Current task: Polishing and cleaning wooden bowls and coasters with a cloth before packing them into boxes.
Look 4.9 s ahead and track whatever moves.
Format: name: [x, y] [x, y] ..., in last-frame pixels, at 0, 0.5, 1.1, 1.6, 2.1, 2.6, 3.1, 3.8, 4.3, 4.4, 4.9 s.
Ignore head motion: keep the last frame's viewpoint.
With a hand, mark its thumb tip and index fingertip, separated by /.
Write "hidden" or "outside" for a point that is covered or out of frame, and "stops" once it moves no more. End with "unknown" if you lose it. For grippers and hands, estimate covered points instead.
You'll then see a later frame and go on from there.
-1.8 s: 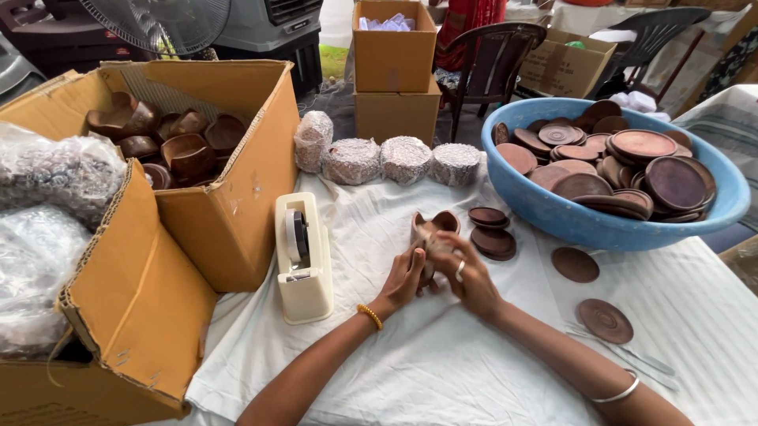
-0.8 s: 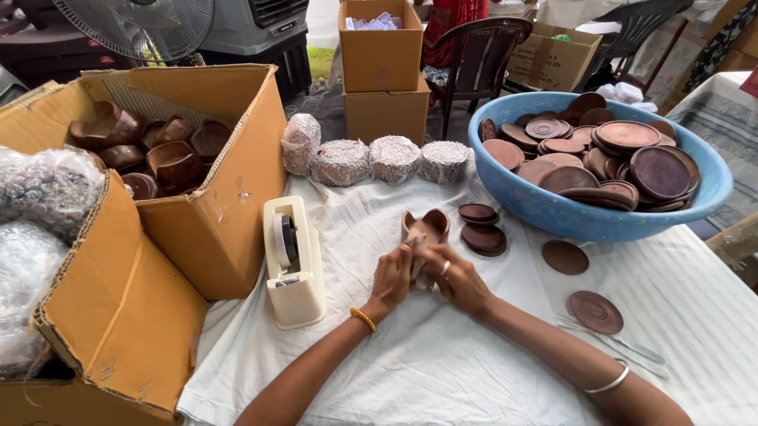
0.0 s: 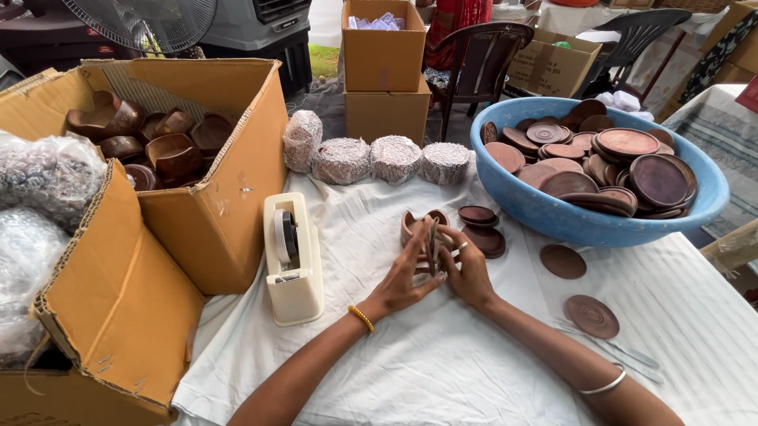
left hand: [446, 279]/[423, 218] [427, 260]/[426, 230] [411, 244]/[436, 231] [416, 249]/[428, 228] [422, 252]/[429, 236] [432, 260]/[426, 226] [446, 278]/[428, 220] [421, 248]/[416, 221] [422, 249]/[418, 221] [424, 251]/[417, 223] [425, 253]/[426, 239]
right hand: [441, 249]/[440, 226] [441, 254]/[440, 230] [440, 258]/[443, 241] [442, 252]/[443, 232] [441, 250]/[444, 227] [438, 256]/[441, 231] [443, 251]/[447, 228] [435, 263]/[436, 240] [432, 266]/[435, 240] [436, 259]/[440, 235] [436, 256]/[436, 231]

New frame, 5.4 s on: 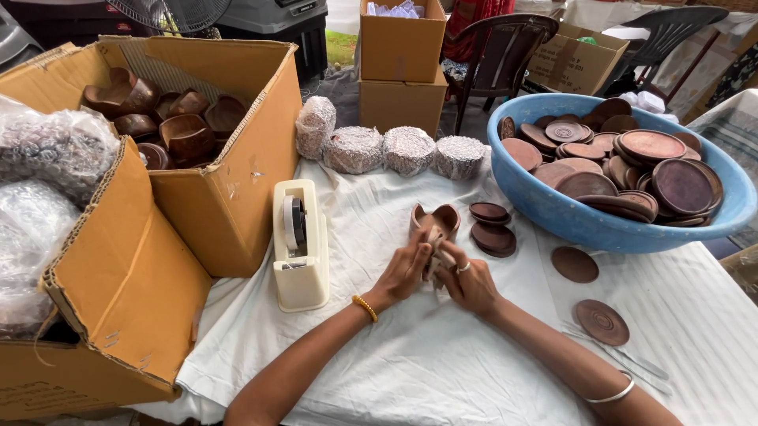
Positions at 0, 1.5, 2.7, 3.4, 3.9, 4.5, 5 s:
round dark wooden coaster: [429, 258] [436, 243] [435, 243] [429, 241] [428, 231] [431, 245] [436, 254]
small beige polishing cloth: [438, 251] [449, 242] [445, 237] [438, 233] [447, 228] [439, 237] [446, 233]
left hand: [427, 243]/[429, 225] [437, 266]/[438, 261] [436, 266]/[435, 259] [431, 260]/[432, 256] [423, 242]/[421, 216] [430, 251]/[425, 247] [429, 248]/[424, 254]
right hand: [439, 268]/[443, 242] [448, 251]/[448, 227] [453, 245]/[450, 224] [450, 244]/[444, 224] [453, 242]/[452, 220] [445, 257]/[440, 238] [447, 247]/[448, 225]

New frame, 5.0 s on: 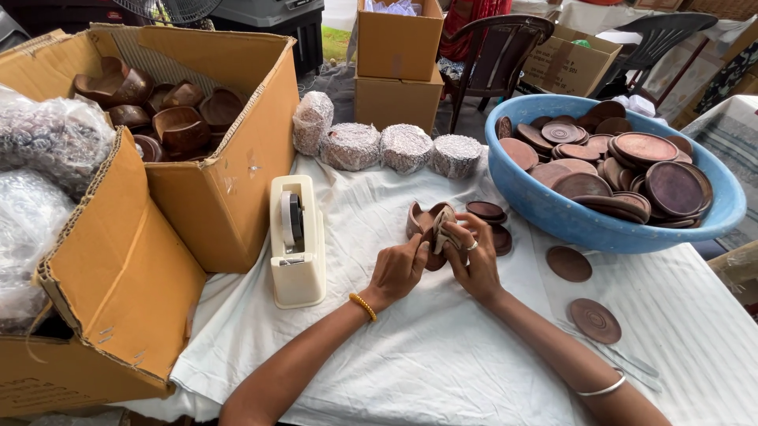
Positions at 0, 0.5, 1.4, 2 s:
small beige polishing cloth: [444, 228] [438, 229] [442, 234] [431, 244]
left hand: [426, 243]/[421, 250] [415, 232]/[419, 238] [438, 264]/[435, 230] [432, 258]/[426, 246]
right hand: [445, 242]/[446, 221] [442, 244]/[439, 224] [447, 247]/[445, 232] [437, 260]/[433, 247]

